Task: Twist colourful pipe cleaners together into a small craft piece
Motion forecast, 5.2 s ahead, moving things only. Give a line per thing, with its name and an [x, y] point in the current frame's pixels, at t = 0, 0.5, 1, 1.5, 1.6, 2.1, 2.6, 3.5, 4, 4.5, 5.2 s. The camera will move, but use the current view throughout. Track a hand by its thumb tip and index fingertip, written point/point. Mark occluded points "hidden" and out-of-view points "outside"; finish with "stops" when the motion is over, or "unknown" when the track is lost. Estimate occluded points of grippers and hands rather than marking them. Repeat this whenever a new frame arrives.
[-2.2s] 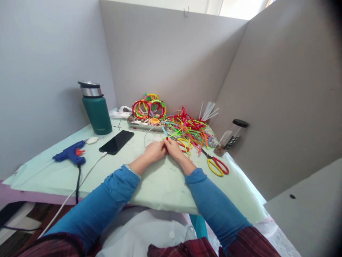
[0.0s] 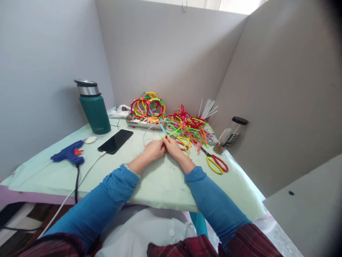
right hand: [163, 138]/[164, 144] [163, 138]/[164, 144] [163, 137]/[164, 144] [164, 137]/[164, 141] [165, 137]/[164, 139] [164, 138]/[165, 133] [164, 139]/[165, 133] [164, 139]/[165, 132] [164, 138]/[165, 133] [164, 138]/[164, 138] [163, 138]/[164, 141]

